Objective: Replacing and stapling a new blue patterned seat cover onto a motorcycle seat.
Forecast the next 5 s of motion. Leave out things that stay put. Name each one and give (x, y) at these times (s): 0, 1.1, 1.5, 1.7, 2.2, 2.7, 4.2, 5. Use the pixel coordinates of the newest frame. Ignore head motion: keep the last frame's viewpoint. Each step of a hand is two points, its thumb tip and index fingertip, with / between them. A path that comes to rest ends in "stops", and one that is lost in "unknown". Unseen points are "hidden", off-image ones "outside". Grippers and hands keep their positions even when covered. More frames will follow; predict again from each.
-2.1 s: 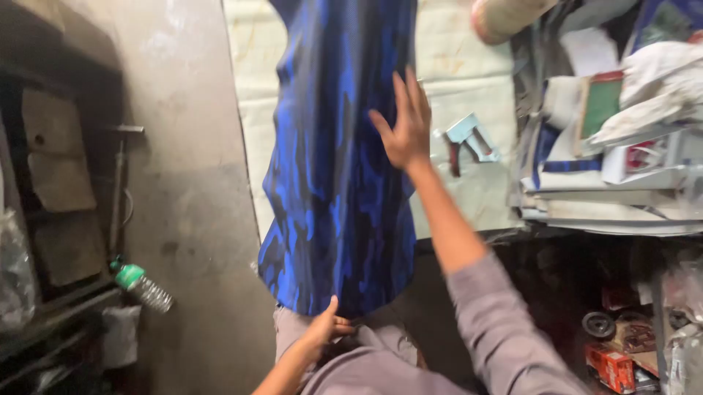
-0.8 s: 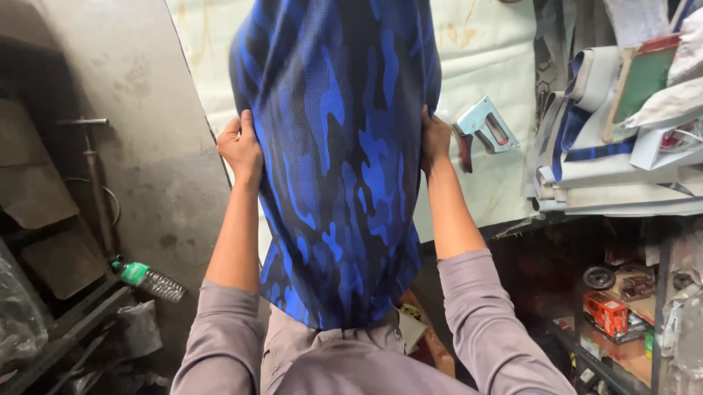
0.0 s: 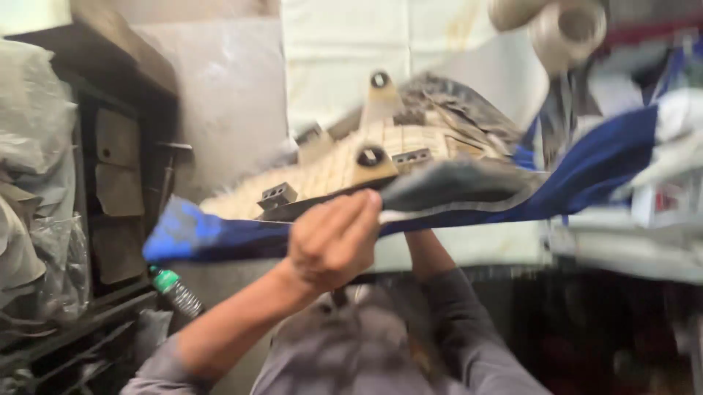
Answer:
motorcycle seat with blue camouflage cover: (401, 181) (336, 195) (344, 173) (340, 170) (348, 167) (338, 158) (350, 260) (353, 270)
left hand: (362, 204)/(368, 193) (389, 187)/(392, 159) (386, 141)/(377, 135) (389, 127)/(378, 131) (397, 146)/(388, 145) (369, 115)/(361, 87) (452, 309)/(445, 313) (482, 305)/(467, 283)
right hand: (389, 190)/(390, 191) (406, 186)/(405, 156) (399, 140)/(406, 124) (400, 133)/(406, 124) (418, 137)/(400, 94) (390, 104)/(385, 78) (457, 297)/(460, 292) (471, 291)/(472, 279)

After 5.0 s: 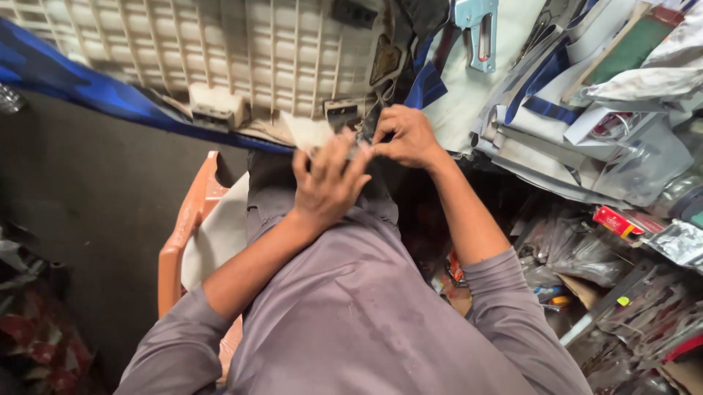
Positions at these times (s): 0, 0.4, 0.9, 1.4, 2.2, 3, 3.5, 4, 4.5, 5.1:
motorcycle seat with blue camouflage cover: (231, 60) (263, 62) (288, 70) (302, 82) (314, 86) (284, 96) (303, 86) (284, 91) (212, 95) outside
light blue metal staple gun: (472, 27) (472, 27) (472, 27) (472, 27) (473, 19) (402, 132) (408, 139) (465, 100) stops
left hand: (367, 174)/(362, 146) (384, 154)/(353, 133) (388, 156)/(351, 136) (391, 147)/(373, 140) (388, 143)/(371, 142) (370, 144)/(362, 138) (380, 138)/(371, 131) (370, 144)/(364, 139) (318, 167)/(283, 151) (314, 8)/outside
right hand: (369, 152)/(378, 141) (381, 147)/(390, 134) (389, 143)/(389, 135) (390, 146)/(388, 136) (447, 41)/(490, 7) (413, 145)/(407, 137) (410, 148)/(408, 139) (436, 134)/(445, 99) (385, 139)/(391, 107) (378, 12)/outside

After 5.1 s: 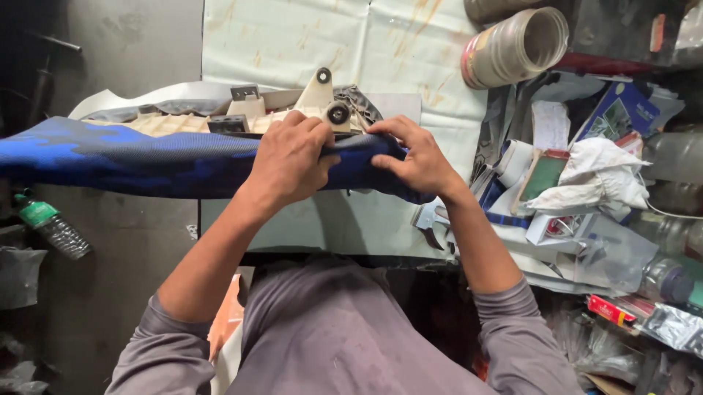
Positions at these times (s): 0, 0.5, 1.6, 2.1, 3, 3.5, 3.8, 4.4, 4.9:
motorcycle seat with blue camouflage cover: (225, 143) (253, 87) (251, 77) (219, 106) (182, 155) (185, 171) (217, 189) (257, 210) (289, 225)
left hand: (335, 163)/(327, 147) (332, 58)/(324, 47) (324, 22)/(324, 9) (339, 32)/(328, 35) (338, 119)/(330, 114) (352, 191)/(346, 164) (331, 235)/(333, 221) (341, 266)/(343, 258) (339, 272)/(337, 274)
right hand: (375, 161)/(371, 131) (362, 54)/(367, 39) (355, 13)/(361, 11) (346, 31)/(342, 26) (352, 120)/(354, 117) (354, 146)/(349, 133) (365, 238)/(357, 216) (394, 252)/(399, 224) (430, 245)/(434, 223)

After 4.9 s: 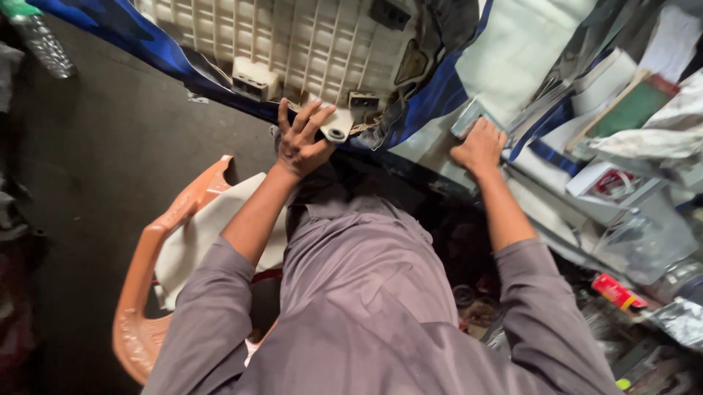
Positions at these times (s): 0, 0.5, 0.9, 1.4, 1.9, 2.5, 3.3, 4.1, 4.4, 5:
motorcycle seat with blue camouflage cover: (291, 55) (244, 29) (233, 15) outside outside outside outside outside outside outside
light blue metal staple gun: (475, 121) (341, 180) (335, 183) (394, 194) (433, 130) (433, 130) (454, 122) (399, 153) (397, 151) (380, 161)
left hand: (336, 135)/(332, 135) (314, 144)/(313, 143) (303, 145)/(302, 143) (305, 128)/(303, 127) (347, 37)/outside outside (389, 78)/(400, 62) (371, 120)/(382, 109) (366, 125)/(378, 116) (367, 118)/(377, 110)
right hand: (460, 151)/(477, 128) (333, 201)/(344, 179) (319, 184)/(330, 182) (370, 206)/(387, 199) (410, 20)/outside outside (455, 105)/(480, 107) (399, 162)/(398, 153) (393, 154)/(400, 154) (373, 169)/(377, 155)

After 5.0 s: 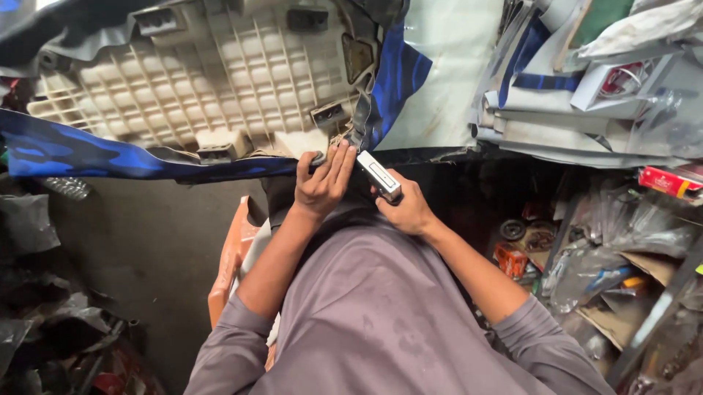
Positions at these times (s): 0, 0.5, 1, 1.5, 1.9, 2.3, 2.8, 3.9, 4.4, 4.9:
motorcycle seat with blue camouflage cover: (214, 86) (210, 94) (213, 76) (207, 63) (196, 62) (227, 64) (548, 7) (265, 16) (271, 6) (254, 22)
light blue metal staple gun: (378, 176) (376, 169) (362, 173) (356, 179) (356, 170) (438, 133) (461, 85) stops
left hand: (344, 158)/(350, 145) (341, 169)/(352, 150) (331, 152)/(320, 134) (334, 159)/(329, 140) (329, 158)/(327, 138) (335, 151)/(333, 128) (407, 142)/outside (193, 71)/(90, 5) (154, 49)/(141, 73) (143, 66)/(80, 26)
right hand: (378, 199)/(374, 183) (372, 187)/(374, 180) (360, 203)/(363, 177) (346, 196)/(358, 179) (341, 195)/(356, 182) (421, 158)/(435, 144) (449, 19)/(421, 5) (217, 26)/outside (181, 1)/outside (191, 24)/outside

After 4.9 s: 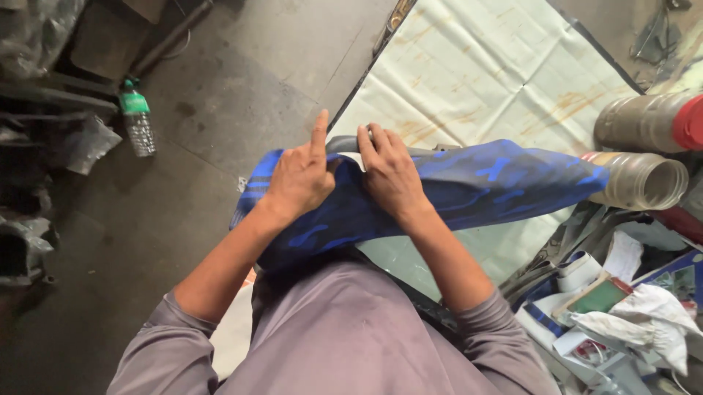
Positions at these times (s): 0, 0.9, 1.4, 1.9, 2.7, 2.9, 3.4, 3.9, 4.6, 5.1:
motorcycle seat with blue camouflage cover: (401, 192) (396, 198) (399, 196) (362, 174) (366, 220) (371, 216) (378, 223) (378, 228) (356, 223) (363, 230)
light blue metal staple gun: (458, 298) (458, 298) (458, 298) (458, 298) (458, 298) (458, 298) (458, 298) (452, 306) (323, 326) (316, 319)
left hand: (329, 162)/(324, 128) (336, 145)/(331, 149) (331, 144)/(331, 133) (337, 141)/(328, 141) (309, 282)/(299, 279) (314, 282)/(308, 267) (324, 290)/(314, 218) (323, 293)/(317, 221) (324, 295)/(312, 222) (315, 293)/(305, 226)
right hand: (369, 166)/(359, 127) (364, 143)/(359, 136) (371, 148)/(368, 142) (366, 141)/(367, 144) (313, 286)/(323, 288) (319, 279)/(332, 282) (337, 291)/(345, 291) (437, 312)/(473, 322) (314, 351)/(319, 337) (308, 329)/(317, 336)

